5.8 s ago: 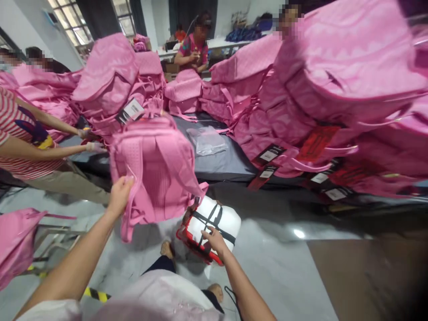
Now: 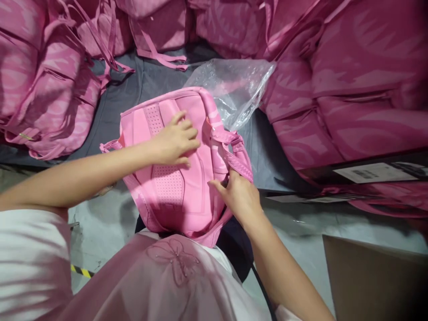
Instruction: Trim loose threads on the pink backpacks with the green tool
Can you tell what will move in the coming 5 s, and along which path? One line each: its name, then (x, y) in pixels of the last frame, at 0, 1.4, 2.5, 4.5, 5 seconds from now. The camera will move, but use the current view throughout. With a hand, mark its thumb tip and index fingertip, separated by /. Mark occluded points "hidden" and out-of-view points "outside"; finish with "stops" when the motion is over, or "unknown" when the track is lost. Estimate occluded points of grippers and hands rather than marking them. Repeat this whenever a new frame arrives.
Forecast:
pink backpack with padded back: (177, 165) (184, 157) (184, 154) (183, 145) (183, 145)
left hand: (194, 161)/(189, 142) (206, 168)/(206, 167) (206, 160)/(207, 167) unknown
right hand: (217, 183)/(226, 172) (215, 165)/(217, 168) (213, 161)/(216, 166) unknown

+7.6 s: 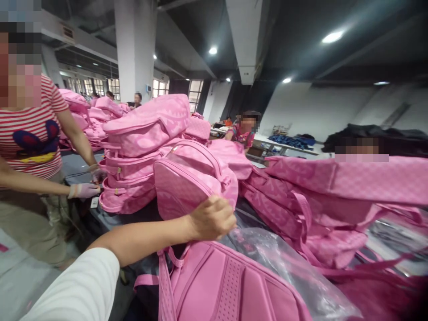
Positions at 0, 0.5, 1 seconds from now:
pink patterned backpack: (194, 181) (194, 183) (223, 234)
left hand: (235, 226)/(225, 221) (192, 132)/(190, 136) (266, 297)/(295, 276)

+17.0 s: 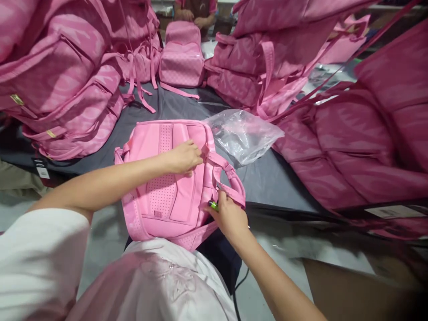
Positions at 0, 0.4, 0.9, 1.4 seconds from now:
pink backpack with padded back: (173, 183) (168, 174) (172, 182) (166, 182)
green corded trimming tool: (213, 206) (218, 197) (249, 199) (230, 182)
left hand: (192, 173)/(195, 165) (193, 174)/(192, 168) (186, 173)/(185, 174) (189, 173)/(186, 176)
right hand: (205, 204)/(211, 196) (216, 198)/(216, 200) (223, 190)/(217, 185) (214, 170)/(212, 176)

